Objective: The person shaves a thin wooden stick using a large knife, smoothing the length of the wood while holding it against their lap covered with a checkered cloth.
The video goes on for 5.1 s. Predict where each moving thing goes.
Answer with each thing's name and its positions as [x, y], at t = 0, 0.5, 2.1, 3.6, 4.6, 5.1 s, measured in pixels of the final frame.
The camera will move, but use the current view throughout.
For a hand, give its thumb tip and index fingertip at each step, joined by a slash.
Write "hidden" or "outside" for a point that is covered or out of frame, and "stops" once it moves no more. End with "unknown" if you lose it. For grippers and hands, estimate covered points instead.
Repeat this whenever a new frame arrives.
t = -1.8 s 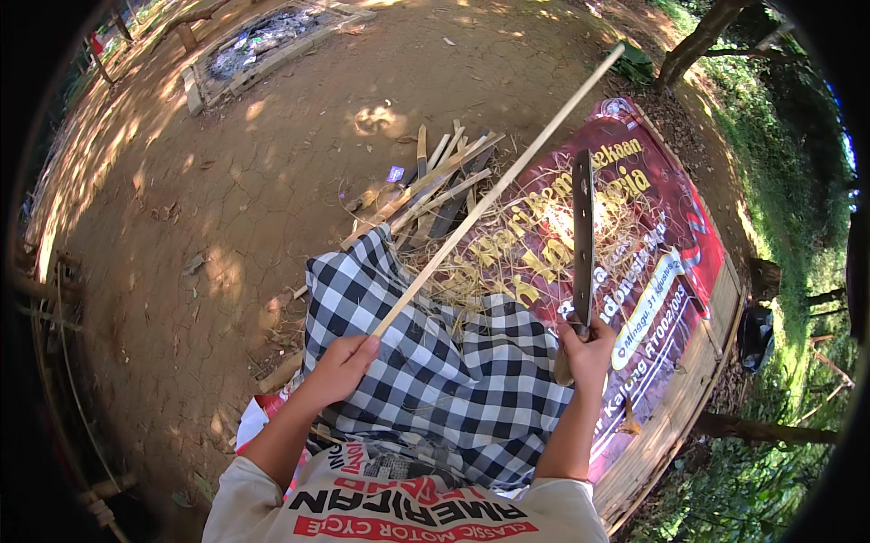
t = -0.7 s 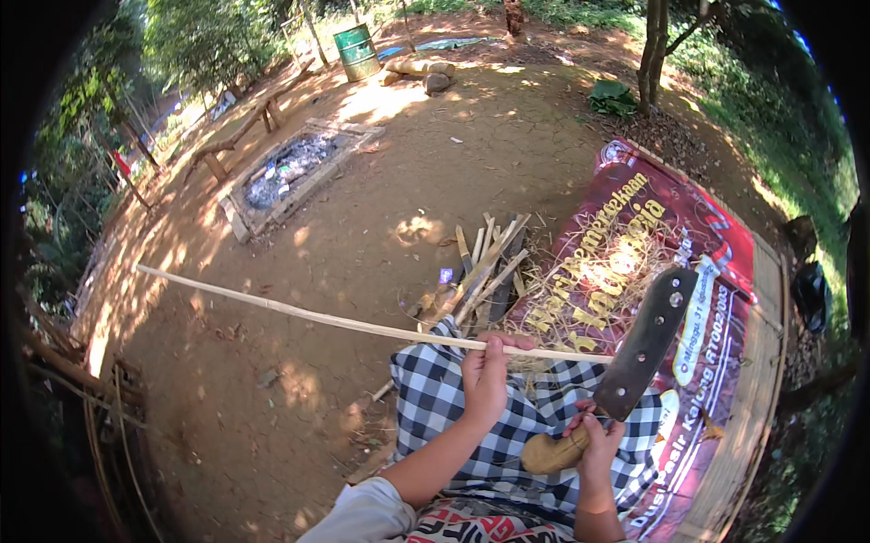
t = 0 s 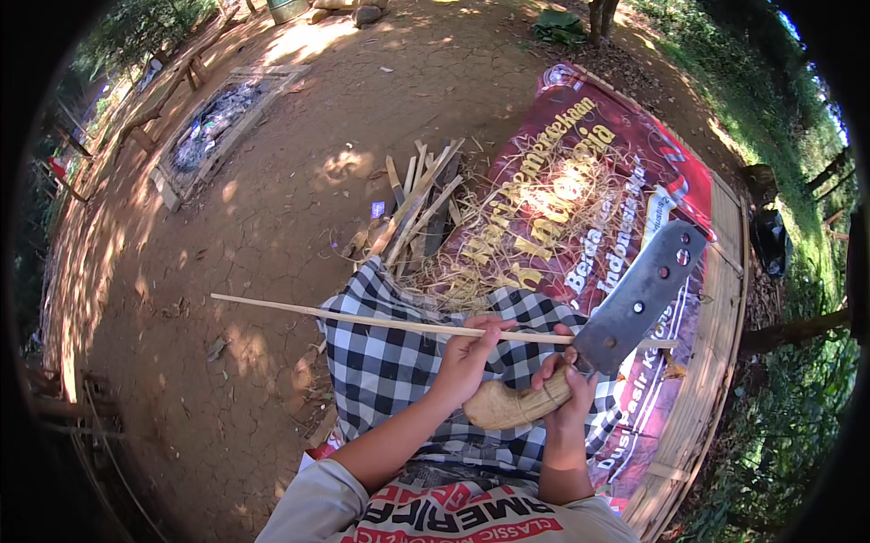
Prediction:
thin wooden stick: [449, 330] [466, 364] [431, 262] [430, 274] stops
large knife with wooden handle: [612, 331] [641, 328] [388, 358] [388, 352] [416, 327] [434, 299]
left hand: [496, 329]/[511, 326] [394, 409]/[378, 373] [367, 386]/[363, 396] stops
right hand: [573, 364]/[570, 352] [615, 339]/[613, 333] [429, 380]/[433, 363] [438, 368]/[442, 355] [462, 346]/[463, 338] [476, 323]/[478, 314]

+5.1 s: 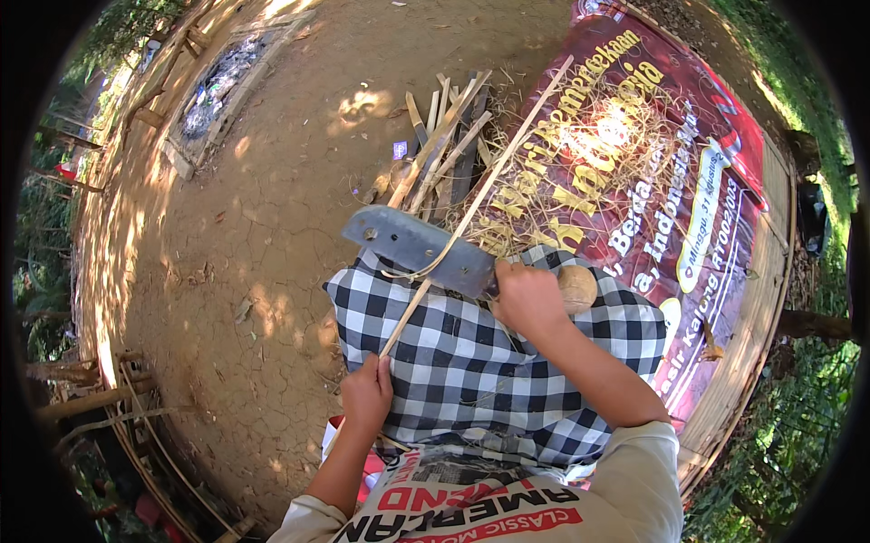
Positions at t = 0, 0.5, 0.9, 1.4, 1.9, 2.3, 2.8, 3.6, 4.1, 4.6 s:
thin wooden stick: [458, 232] [457, 252] [461, 245] [448, 251] [458, 219] [451, 234] [465, 234] [439, 236] [443, 207] [422, 211]
large knife with wooden handle: [457, 263] [479, 244] [484, 225] [465, 257] [505, 203] [438, 286] [579, 175] [491, 213] [444, 264] [531, 188]
left hand: [384, 357]/[378, 372] [385, 357]/[378, 373] [382, 359]/[374, 374] [376, 361]/[369, 376] [373, 360]/[367, 376] [372, 357]/[368, 373] [375, 355]/[367, 372] [366, 351]/[360, 379] [359, 340]/[346, 370] [356, 334]/[344, 365]
right hand: [505, 292]/[507, 283] [525, 276]/[528, 265] [533, 253]/[535, 241] [519, 264]/[521, 251] [543, 241]/[549, 230] [488, 296]/[486, 285] [583, 223]/[589, 217] [536, 243]/[543, 233] [494, 276]/[497, 263] [535, 238]/[540, 236]

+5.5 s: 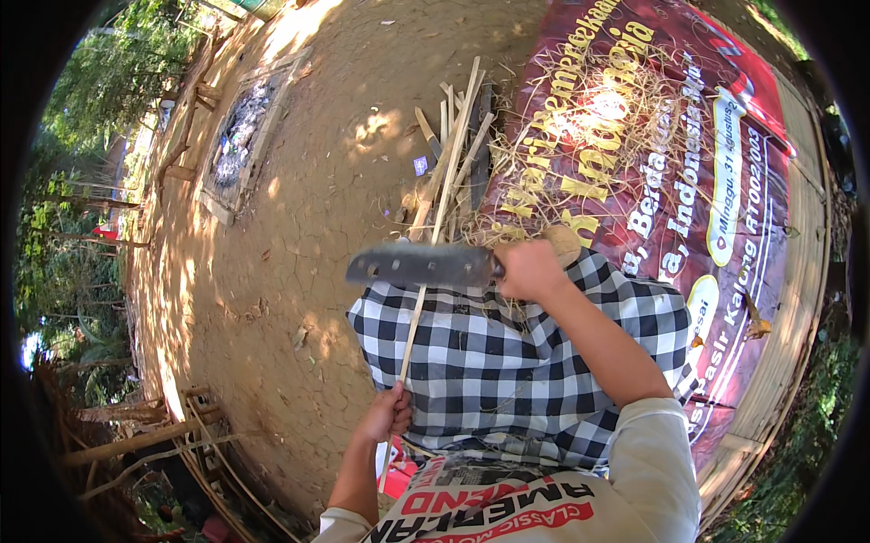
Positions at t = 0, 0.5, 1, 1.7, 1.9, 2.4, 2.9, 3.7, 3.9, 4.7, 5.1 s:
thin wooden stick: [430, 258] [435, 260] [431, 256] [430, 252] [426, 250] [431, 255] [438, 261] [438, 263] [444, 256] [434, 261] [449, 225]
large knife with wooden handle: [455, 266] [445, 298] [439, 288] [441, 279] [447, 281] [447, 254] [460, 252] [488, 220] [513, 192] [469, 235] [586, 153]
left hand: [398, 378]/[395, 408] [400, 382]/[397, 409] [396, 386]/[392, 413] [392, 387]/[388, 417] [392, 389]/[388, 418] [391, 387]/[387, 416] [395, 383]/[388, 413] [389, 400]/[384, 427] [387, 397]/[381, 425] [388, 390]/[384, 418] [386, 385]/[385, 415]
right hand: [509, 273]/[509, 257] [496, 293]/[495, 278] [494, 292]/[493, 275] [496, 288]/[493, 272] [500, 281]/[495, 264] [497, 274]/[498, 260] [510, 257]/[508, 241] [537, 231]/[538, 218] [552, 222]/[554, 208] [526, 242]/[524, 223] [590, 198]/[597, 194]

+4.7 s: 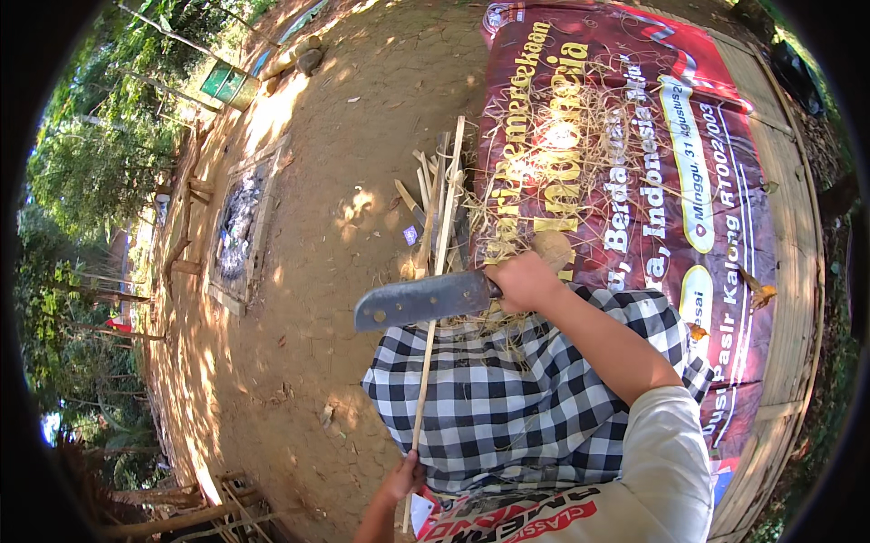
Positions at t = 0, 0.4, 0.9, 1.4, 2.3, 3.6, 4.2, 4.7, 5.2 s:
thin wooden stick: [432, 323] [440, 288] [443, 285] [455, 292] [457, 280] [452, 325] [468, 324] stops
large knife with wooden handle: [455, 295] [547, 191] [551, 199] [500, 206] [511, 190] [474, 241] [485, 232] [482, 243] [517, 216]
left hand: [411, 447]/[411, 474] [408, 444]/[412, 471] [410, 441]/[415, 468] [411, 448]/[412, 470] [412, 444]/[415, 471] [423, 452]/[423, 462] stops
right hand: [509, 289]/[503, 272] [560, 232]/[566, 226] [534, 230]/[539, 232] [539, 233]/[544, 219] [530, 239]/[534, 227] [514, 282]/[512, 267] [515, 279]/[516, 269] [519, 290]/[517, 281] [543, 269]/[544, 264]

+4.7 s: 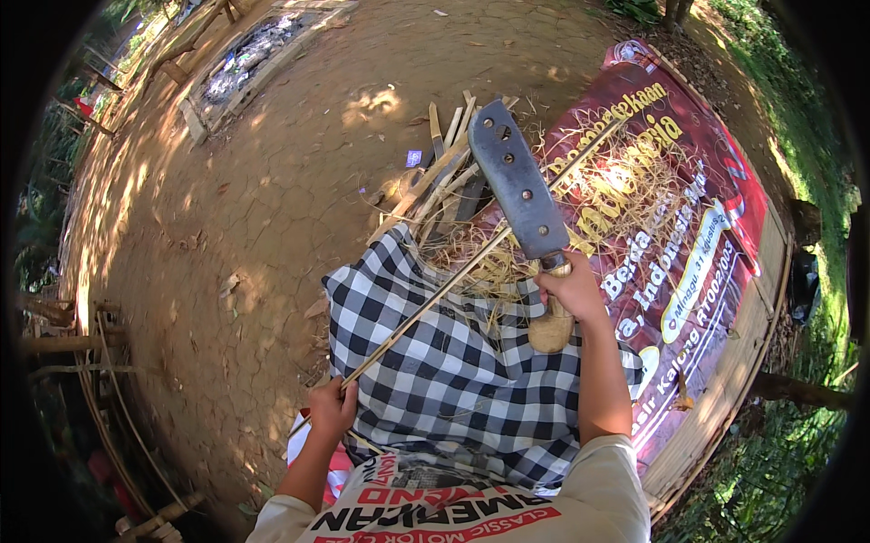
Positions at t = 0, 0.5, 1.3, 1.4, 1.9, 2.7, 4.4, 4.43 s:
large knife with wooden handle: [533, 217] [577, 217] [597, 222] [578, 227] [563, 243] [575, 236] [553, 262] [548, 266]
right hand: [540, 277]/[540, 268] [569, 273]/[572, 270] [581, 277]/[582, 270] [569, 283]/[571, 276] [566, 293]/[568, 285] [564, 295]/[566, 287] [551, 318]/[554, 309] [551, 319]/[554, 311]

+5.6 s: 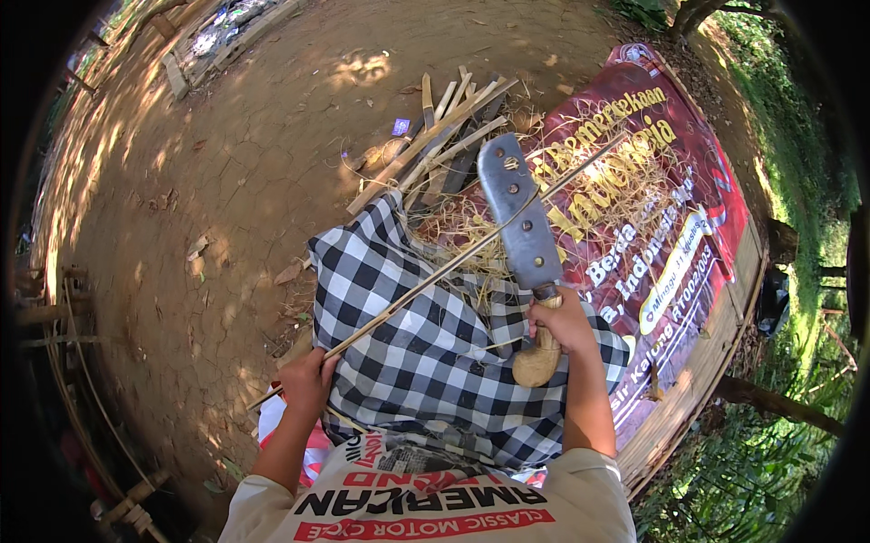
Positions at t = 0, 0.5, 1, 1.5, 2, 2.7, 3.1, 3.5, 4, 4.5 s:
thin wooden stick: [442, 271] [437, 274] [449, 267] [445, 271] [438, 259] [449, 251] [462, 254] [461, 257] [452, 265] [450, 258]
large knife with wooden handle: [530, 247] [495, 269] [475, 268] [471, 270] [412, 315] [552, 237] [526, 241] [532, 236] [497, 259] [500, 248]
left hand: [336, 357]/[321, 365] [329, 358]/[314, 365] [335, 357]/[322, 363] [338, 356]/[323, 364] [342, 349]/[327, 361] [338, 344]/[327, 356] stops
right hand: [526, 313]/[526, 306] [498, 330]/[498, 324] [489, 334]/[489, 326] [467, 342]/[469, 332] [437, 374]/[436, 365] [543, 300]/[547, 294] [528, 307]/[531, 300] [522, 303]/[523, 296] [504, 324]/[506, 316] [492, 321]/[493, 313]

